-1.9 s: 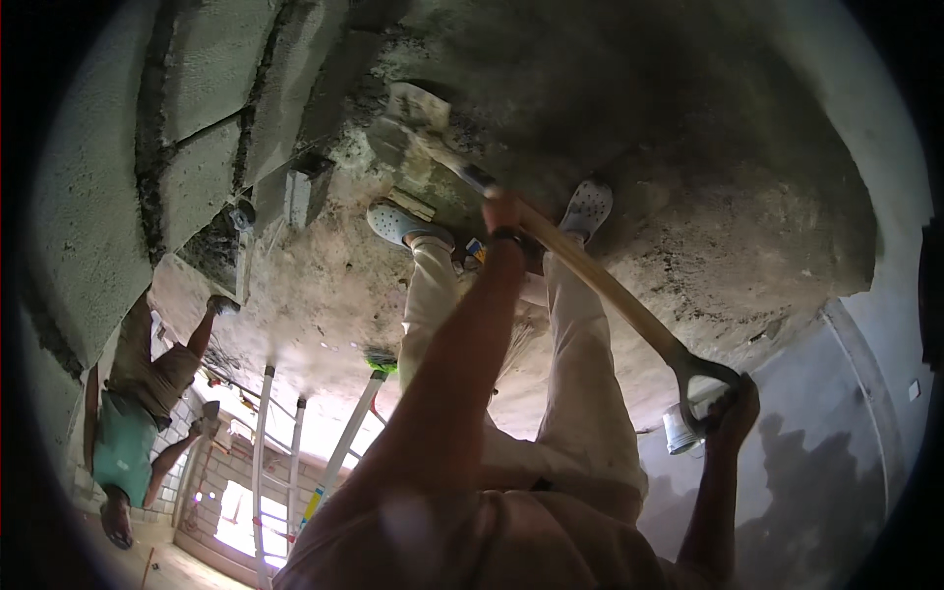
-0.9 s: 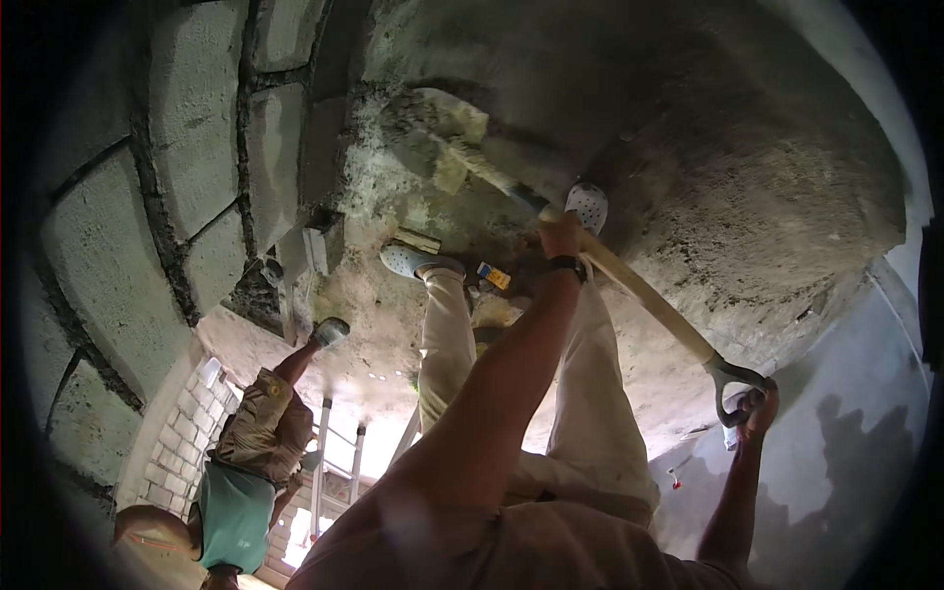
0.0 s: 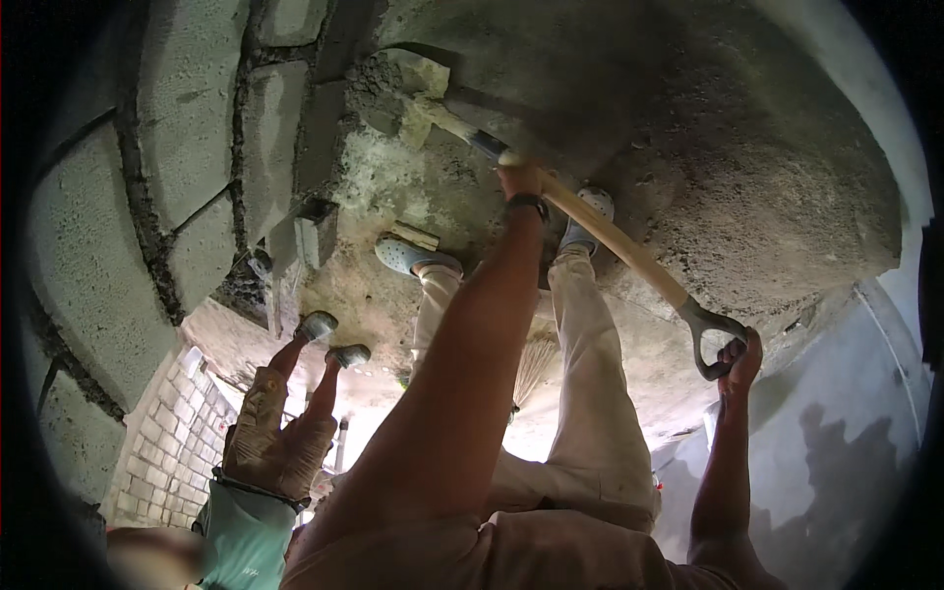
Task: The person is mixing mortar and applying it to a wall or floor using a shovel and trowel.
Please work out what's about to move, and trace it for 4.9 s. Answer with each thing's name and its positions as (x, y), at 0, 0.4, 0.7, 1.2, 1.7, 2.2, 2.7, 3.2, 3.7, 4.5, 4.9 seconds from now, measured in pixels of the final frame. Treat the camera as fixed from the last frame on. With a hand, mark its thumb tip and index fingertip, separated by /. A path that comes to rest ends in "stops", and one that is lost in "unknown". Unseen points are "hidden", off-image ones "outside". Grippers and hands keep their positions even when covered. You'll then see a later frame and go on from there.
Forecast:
wooden-shaft shovel with D-grip: (568, 204) (553, 301) (445, 386) (437, 410) (548, 267) (502, 239) (560, 257) (628, 218) (555, 81) (698, 332) (656, 368)
left hand: (525, 152)/(519, 160) (529, 268)/(513, 263) (411, 351)/(409, 348) (401, 350)/(407, 348) (518, 209)/(520, 218) (466, 183)/(471, 196) (535, 208)/(523, 205) (608, 170)/(591, 170) (517, 44)/(513, 57) (669, 271)/(649, 285) (594, 298)/(591, 311)
right hand: (749, 322)/(742, 335) (770, 388)/(762, 397) (710, 415)/(705, 424) (753, 464)/(738, 480) (760, 432)/(746, 448) (719, 379)/(712, 395) (748, 392)/(735, 404) (764, 407)/(749, 419) (768, 313)/(755, 331) (855, 442)/(840, 453) (868, 417)/(855, 433)

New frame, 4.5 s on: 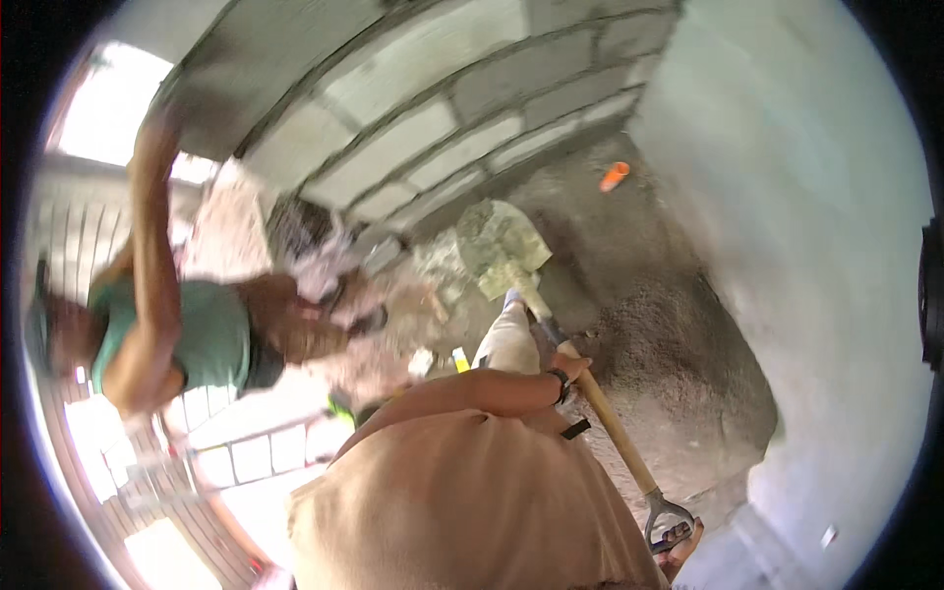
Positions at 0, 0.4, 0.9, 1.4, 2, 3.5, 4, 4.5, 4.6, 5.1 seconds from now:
wooden-shaft shovel with D-grip: (587, 385) (559, 409) (446, 350) outside outside (813, 528) (791, 498) (791, 510) (790, 511) (712, 515)
left hand: (583, 355)/(572, 363) (541, 371)/(535, 383) (429, 291)/(438, 298) (447, 318)/(442, 322) (561, 288)/(556, 278) (605, 294)/(596, 289) (543, 434)/(540, 425) (478, 462)/(469, 454) (472, 458)/(464, 449) (482, 366)/(476, 359)
right hand: (702, 513)/(688, 523) (707, 483)/(697, 497) (607, 468)/(613, 461) outside outside unknown

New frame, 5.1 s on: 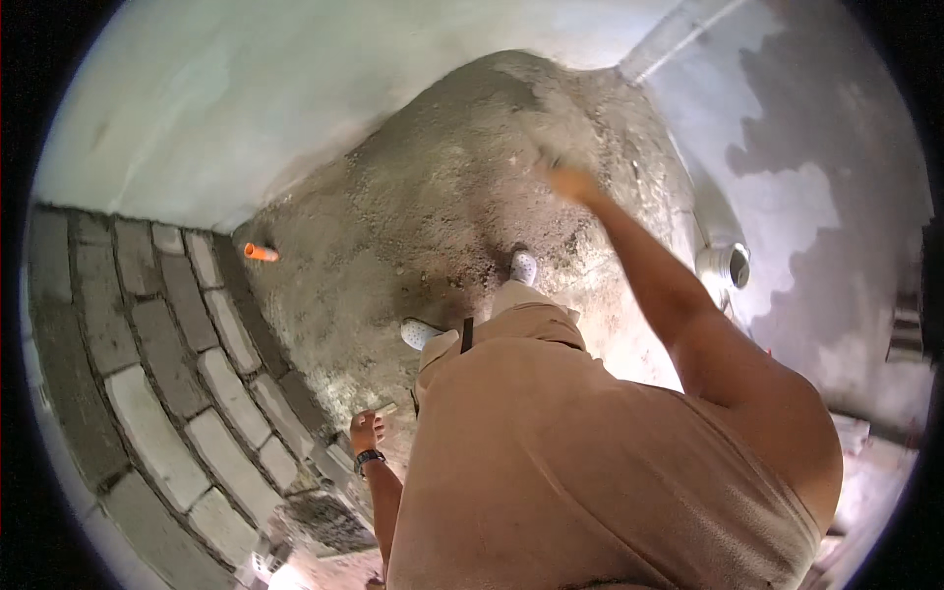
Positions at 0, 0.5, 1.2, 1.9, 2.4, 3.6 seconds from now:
wooden-shaft shovel with D-grip: (541, 159) (552, 108) (510, 86) (593, 64) (545, 83) (544, 69)
left hand: (372, 411)/(373, 412) (197, 314)/(190, 272) (362, 124)/(364, 117) (596, 93)/(595, 94) (542, 111)/(548, 106) (550, 79)/(558, 78)
right hand: (528, 159)/(545, 168) (583, 134)/(592, 154) (501, 133)/(515, 143) (802, 4)/(804, 36) (657, 10)/(654, 22) (686, 62)/(703, 68)

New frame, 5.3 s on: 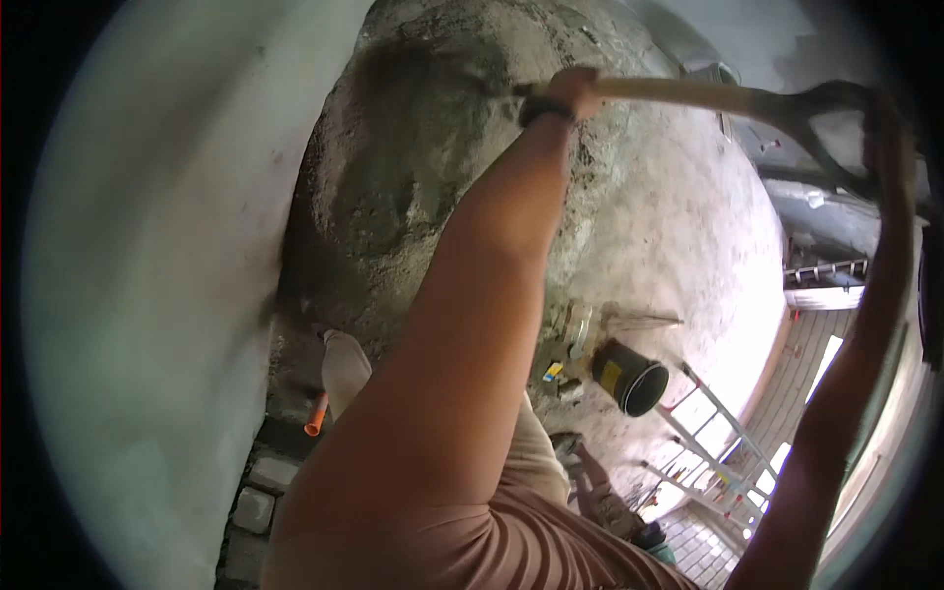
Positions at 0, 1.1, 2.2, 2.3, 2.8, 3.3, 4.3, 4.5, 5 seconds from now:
wooden-shaft shovel with D-grip: (627, 88) (560, 107) (604, 383) (610, 426) (595, 389) (488, 267) (577, 243) (556, 272) (514, 320)
left hand: (603, 82)/(607, 74) (541, 111)/(548, 104) (531, 320)/(534, 315) (542, 339)/(546, 335) (548, 322)/(541, 315) (448, 226)/(449, 216) (537, 213)/(544, 203) (527, 248)/(530, 237) (466, 289)/(464, 290)

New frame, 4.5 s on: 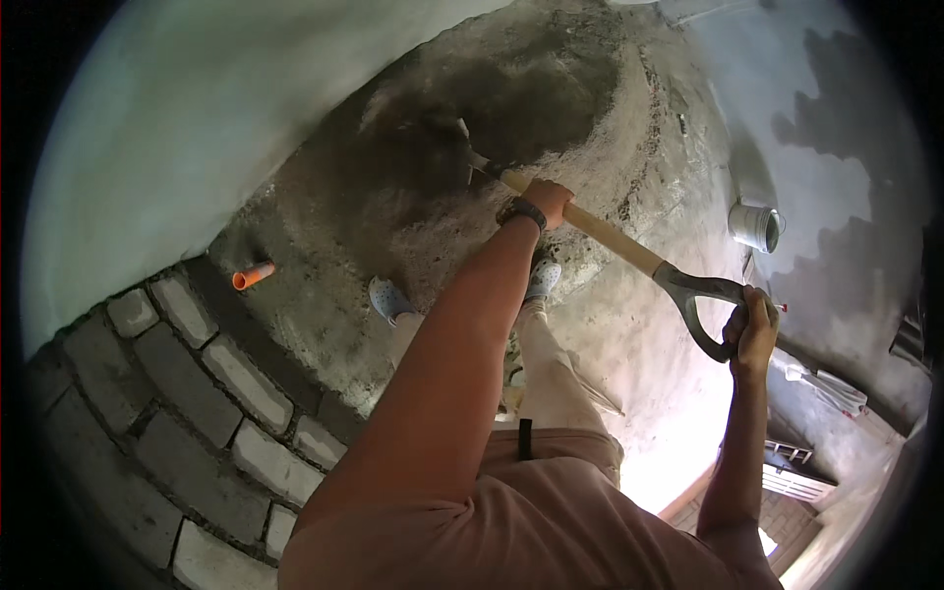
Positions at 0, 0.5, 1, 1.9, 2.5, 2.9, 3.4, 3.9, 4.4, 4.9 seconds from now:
wooden-shaft shovel with D-grip: (587, 223) (534, 230) (654, 273) (619, 275) (579, 239) (538, 353) (689, 411) (732, 343) (778, 287) (791, 256)
left hand: (561, 209)/(569, 202) (491, 203)/(491, 200) (588, 248)/(594, 242) (570, 248)/(572, 241) (532, 196)/(533, 190) (502, 317)/(496, 287) (401, 434)/(382, 416) (665, 331)/(668, 289) (579, 328)/(555, 310) (648, 269)/(621, 249)
right hand: (754, 286)/(751, 306) (654, 321)/(661, 332) (799, 364)/(805, 366) (769, 331)/(778, 339) (748, 330)/(759, 335) (653, 479)/(653, 467) (685, 463)/(696, 442) (781, 423)/(783, 401) (794, 334)/(789, 309) (808, 294)/(795, 266)

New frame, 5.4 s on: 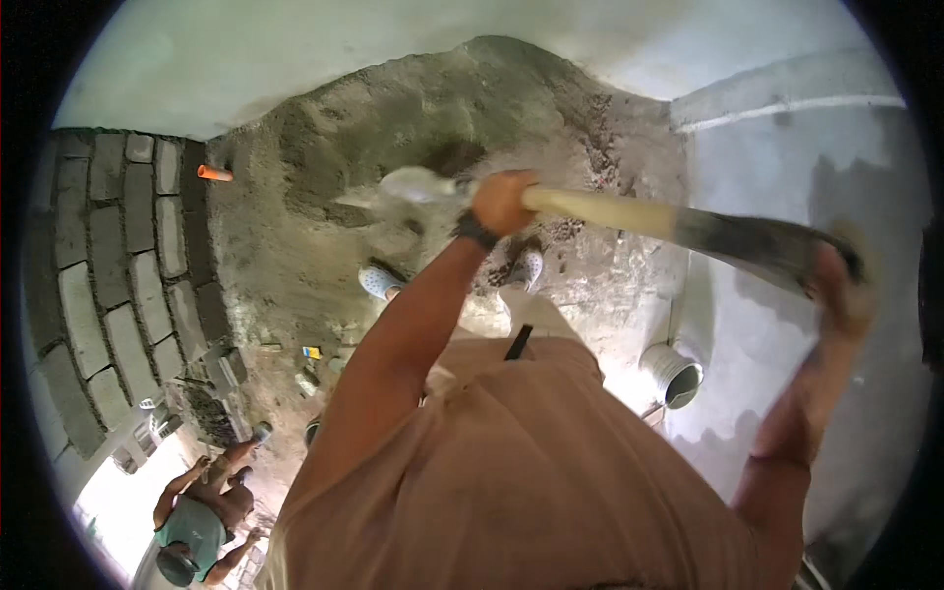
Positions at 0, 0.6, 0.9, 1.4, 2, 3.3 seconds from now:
wooden-shaft shovel with D-grip: (572, 204) (540, 119) (524, 154) (520, 224) (462, 186) (436, 162)
left hand: (539, 200)/(538, 187) (549, 128)/(552, 115) (525, 164)/(529, 157) (516, 216)/(515, 211) (460, 198)/(463, 187) (442, 163)/(450, 146)
right hand: (814, 252)/(821, 229) (698, 29)/(703, 32) (650, 69)/(661, 67) (689, 270)/(700, 267) (581, 137)/(593, 162) (620, 153)/(640, 184)

